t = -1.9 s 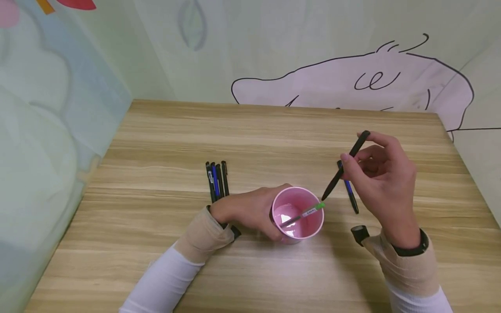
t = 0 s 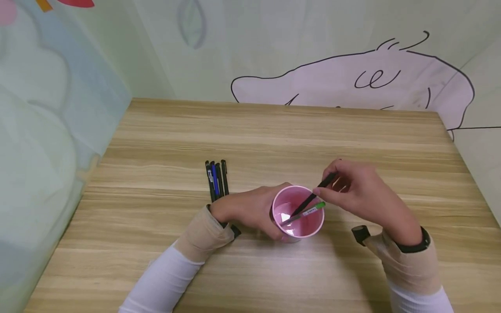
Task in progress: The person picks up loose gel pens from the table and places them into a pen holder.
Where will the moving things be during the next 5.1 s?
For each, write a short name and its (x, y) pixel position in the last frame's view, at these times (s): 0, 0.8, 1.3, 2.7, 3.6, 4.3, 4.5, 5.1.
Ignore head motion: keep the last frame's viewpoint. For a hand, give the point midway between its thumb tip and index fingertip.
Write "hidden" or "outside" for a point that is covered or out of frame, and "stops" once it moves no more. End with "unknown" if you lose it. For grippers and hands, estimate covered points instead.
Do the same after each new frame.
black gel pen: (312, 197) (298, 204) stops
right hand: (311, 190) (312, 185) (313, 179) (318, 173) (320, 174) stops

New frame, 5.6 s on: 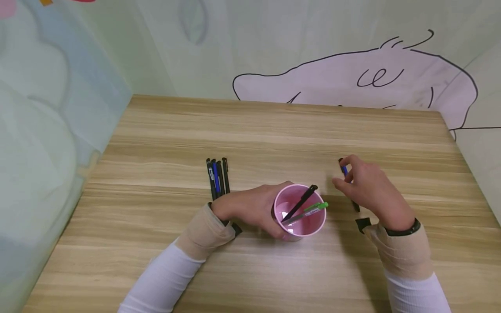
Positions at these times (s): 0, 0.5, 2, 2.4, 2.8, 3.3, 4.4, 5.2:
right hand: (326, 174) (329, 173) (334, 174) (336, 175) (337, 177) (337, 179) (334, 173) (332, 171)

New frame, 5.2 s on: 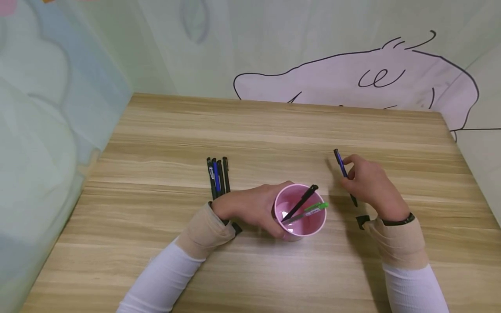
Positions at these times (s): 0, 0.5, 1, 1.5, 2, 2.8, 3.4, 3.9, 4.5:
blue and black gel pen: (346, 177) (345, 177) (345, 175) (344, 173) (344, 171) (343, 169) (343, 166) (344, 163) (344, 162)
right hand: (332, 172) (330, 170) (331, 170) (331, 167) (331, 164) (330, 162) (332, 160) (334, 157) (335, 156)

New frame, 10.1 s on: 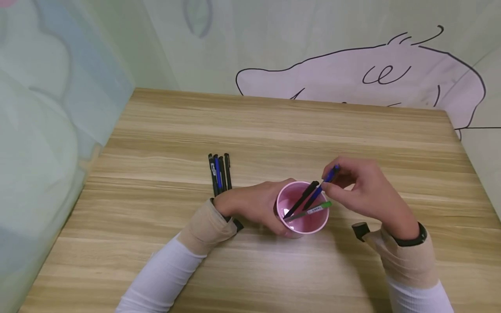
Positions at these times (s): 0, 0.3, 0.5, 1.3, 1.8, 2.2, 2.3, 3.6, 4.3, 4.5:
blue and black gel pen: (319, 190) (308, 203) stops
left hand: (290, 212) (291, 213) (291, 212) (290, 212) (287, 211) (284, 212) (284, 210) (262, 181) (255, 172) (253, 172)
right hand: (315, 184) (314, 187) (312, 186) (300, 191) (298, 197) (297, 199) (297, 200) (289, 212) stops

